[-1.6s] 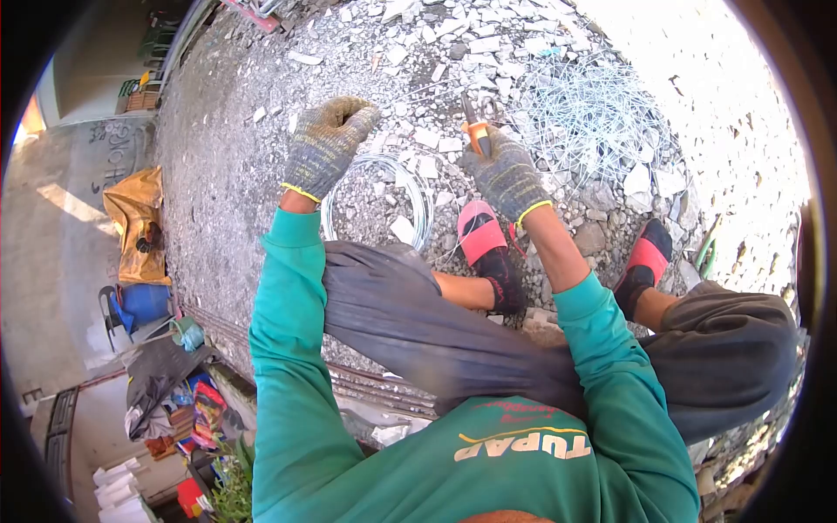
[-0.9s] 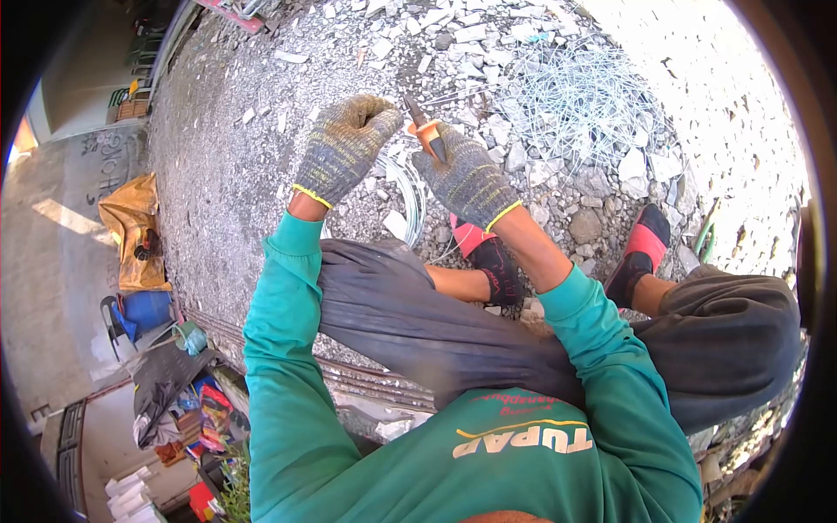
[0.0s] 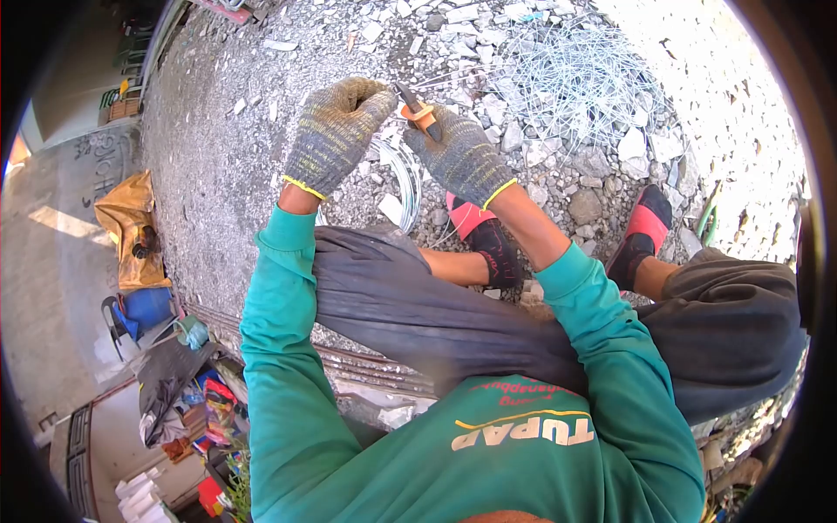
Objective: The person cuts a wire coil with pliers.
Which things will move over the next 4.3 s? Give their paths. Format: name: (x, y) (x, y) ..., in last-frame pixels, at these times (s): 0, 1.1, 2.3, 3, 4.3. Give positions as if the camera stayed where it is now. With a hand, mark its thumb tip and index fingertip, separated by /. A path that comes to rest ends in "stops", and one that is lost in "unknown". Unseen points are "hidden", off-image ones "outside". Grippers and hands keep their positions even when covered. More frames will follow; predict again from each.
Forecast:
orange-handled pliers: (420, 115) (499, 68) (413, 104) (406, 106) (400, 110)
length of thin metal wire: (398, 92) (337, 96) (384, 73) (378, 83) (378, 76)
left hand: (389, 99)/(385, 96) (318, 97)/(324, 97) (372, 76)/(367, 76) (362, 84)/(364, 87) (366, 77)/(359, 53)
right hand: (408, 132)/(418, 122) (525, 81)/(473, 83) (406, 130)/(421, 109) (400, 131)/(414, 125) (394, 139)/(403, 111)

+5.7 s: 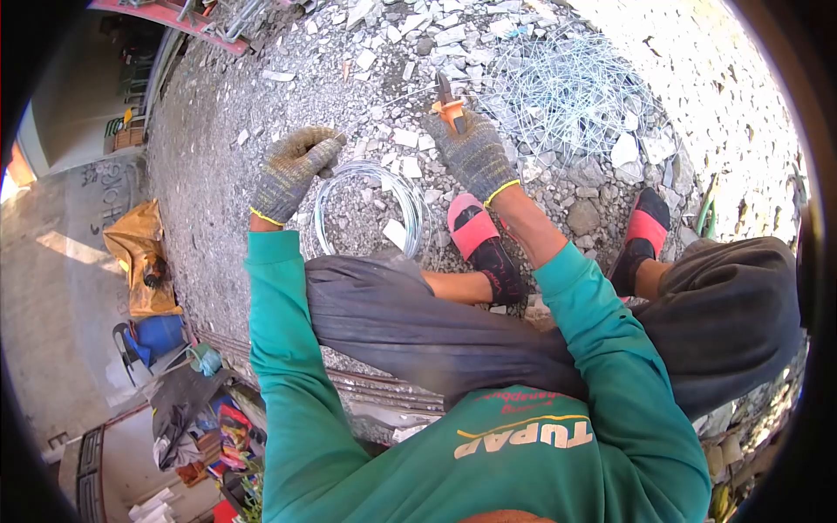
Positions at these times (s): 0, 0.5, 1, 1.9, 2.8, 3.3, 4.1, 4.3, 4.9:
orange-handled pliers: (449, 110) (455, 106) (453, 103) (452, 104) (411, 133) (404, 136) (466, 73) (451, 109) (397, 144)
length of thin metal wire: (351, 133) (346, 122) (350, 123) (343, 127) (357, 101) (378, 113) (351, 110) (341, 105) (381, 116)
left hand: (337, 141)/(340, 138) (336, 127)/(337, 127) (335, 130)/(337, 129) (321, 131)/(327, 125) (345, 107)/(339, 104) (367, 118)/(365, 114) (330, 120)/(344, 117) (329, 117)/(331, 116) (370, 121)/(365, 97)
right hand: (431, 123)/(442, 131) (434, 122)/(443, 124) (433, 121)/(444, 124) (441, 112)/(422, 123) (406, 157)/(417, 145) (395, 160)/(410, 149) (516, 78)/(477, 83) (438, 126)/(425, 123) (395, 168)/(405, 148)

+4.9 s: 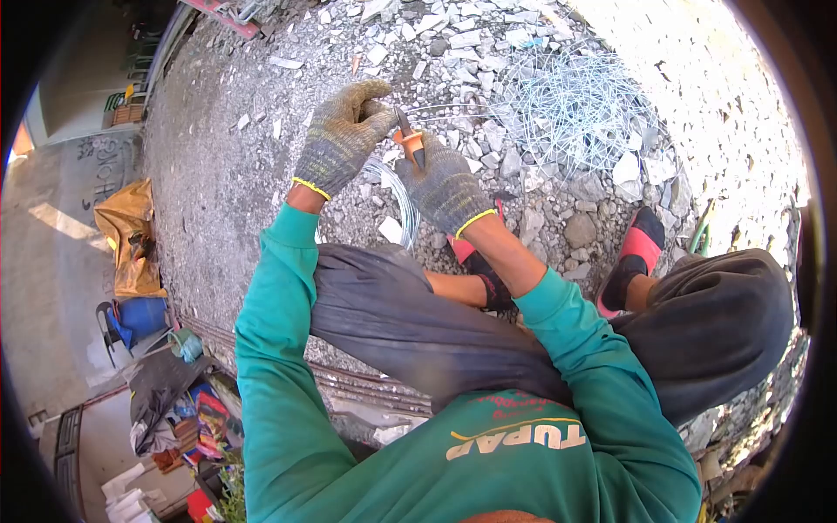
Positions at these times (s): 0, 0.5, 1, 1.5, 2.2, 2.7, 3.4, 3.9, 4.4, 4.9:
orange-handled pliers: (411, 141) (431, 142) (434, 136) (425, 146) (477, 120) (481, 107) (437, 119) (398, 139) (398, 151) (477, 101)
length of thin metal wire: (399, 111) (414, 122) (393, 117) (394, 109) (385, 124) (444, 144) (353, 102) (367, 115) (363, 127) (334, 115)
left hand: (388, 115)/(384, 91) (403, 126)/(405, 107) (382, 121)/(380, 119) (379, 119)/(380, 106) (375, 106)/(392, 107) (436, 155)/(442, 163) (335, 113)/(335, 106) (357, 125)/(356, 116) (355, 133)/(354, 122) (318, 125)/(323, 120)
right hand: (407, 165)/(417, 146) (414, 153)/(422, 152) (417, 154)/(430, 149) (414, 157)/(399, 165) (458, 132)/(457, 134) (462, 125)/(453, 116) (429, 143)/(442, 137) (404, 161)/(406, 136) (395, 175)/(398, 160) (493, 107)/(448, 128)

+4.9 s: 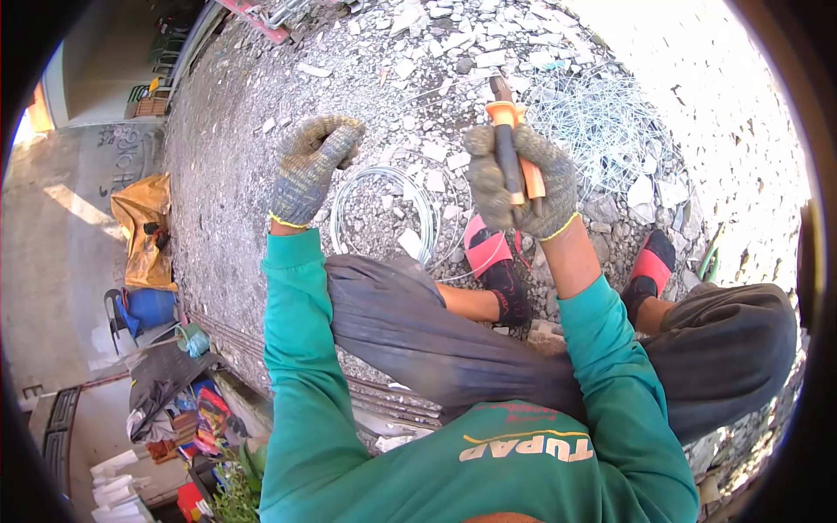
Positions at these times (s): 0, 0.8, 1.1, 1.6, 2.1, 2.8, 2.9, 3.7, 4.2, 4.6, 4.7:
orange-handled pliers: (506, 120) (433, 157) (445, 161) (444, 153) (506, 126) (520, 131) (477, 138) (434, 157) (456, 141) (518, 109) (496, 125)
length of thin metal wire: (369, 124) (416, 135) (429, 140) (423, 132) (378, 137) (402, 127) (404, 121) (409, 134) (387, 130) (388, 124) (386, 121)
left hand: (354, 132)/(358, 128) (411, 144)/(410, 139) (422, 149)/(421, 142) (413, 140)/(411, 134) (357, 135)/(365, 134) (389, 127)/(386, 127) (390, 124)/(387, 124) (400, 141)/(398, 138) (368, 131)/(373, 130) (373, 128)/(381, 130) (377, 125)/(380, 131)
right hand: (520, 126)/(479, 143) (432, 184)/(439, 163) (431, 177)/(439, 167) (435, 176)/(439, 157) (511, 129)/(486, 138) (508, 148)/(516, 150) (466, 161)/(477, 152) (426, 180)/(441, 172) (436, 168)/(430, 173) (547, 107)/(501, 109) (483, 133)/(472, 134)

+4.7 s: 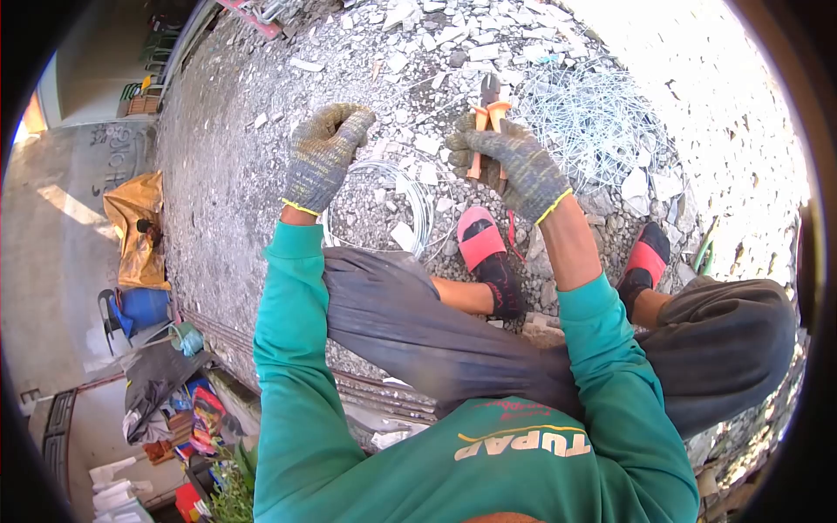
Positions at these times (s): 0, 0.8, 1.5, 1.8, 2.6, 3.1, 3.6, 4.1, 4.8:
orange-handled pliers: (490, 115) (436, 149) (441, 146) (473, 126) (518, 127) (429, 148) (428, 152) (489, 116) (494, 123)
length of thin metal wire: (379, 111) (419, 126) (419, 127) (372, 123) (402, 109) (408, 119) (409, 122) (400, 128) (379, 121)
left hand: (371, 115)/(373, 121) (411, 134)/(409, 128) (410, 134)/(405, 126) (360, 128)/(366, 125) (387, 115)/(383, 113) (401, 124)/(394, 118) (404, 130)/(400, 123) (380, 125)/(392, 129) (372, 120)/(377, 124)
right hand: (478, 122)/(466, 124) (425, 171)/(435, 158) (430, 167)/(440, 157) (461, 142)/(442, 142) (504, 143)/(509, 143) (421, 172)/(437, 161) (415, 173)/(428, 162) (482, 127)/(460, 120) (481, 137)/(472, 135)

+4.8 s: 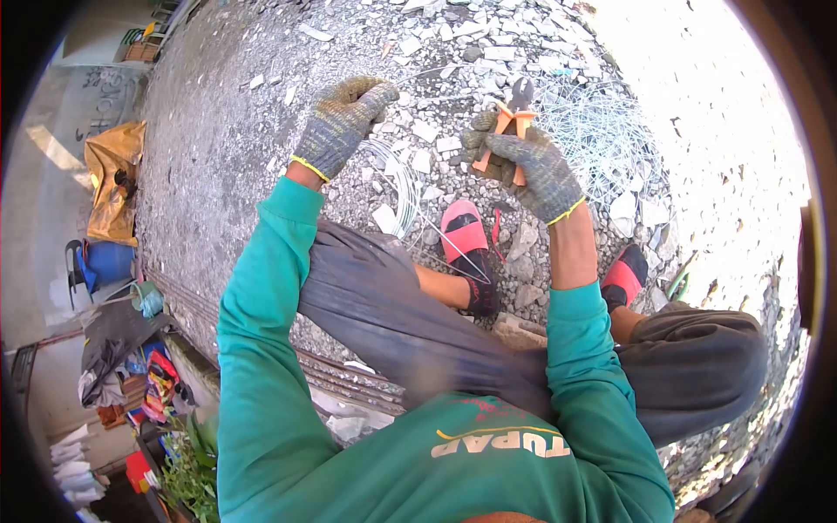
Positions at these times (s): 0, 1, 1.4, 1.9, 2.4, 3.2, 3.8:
orange-handled pliers: (514, 120) (459, 138) (463, 140) (464, 148) (527, 111) (472, 163) (506, 127)
length of thin metal wire: (399, 94) (451, 114) (456, 114) (449, 115) (418, 94) (333, 290) (316, 281)
left hand: (393, 91)/(395, 97) (443, 118)/(439, 115) (451, 123)/(446, 119) (440, 119)/(440, 113) (413, 95)/(407, 89) (329, 53)/(350, 41) (259, 101)/(266, 96)
right hand: (499, 131)/(489, 128) (441, 146)/(451, 143) (447, 150)/(453, 151) (452, 162)/(446, 169) (507, 121)/(515, 119) (459, 165)/(453, 169) (487, 138)/(475, 130)

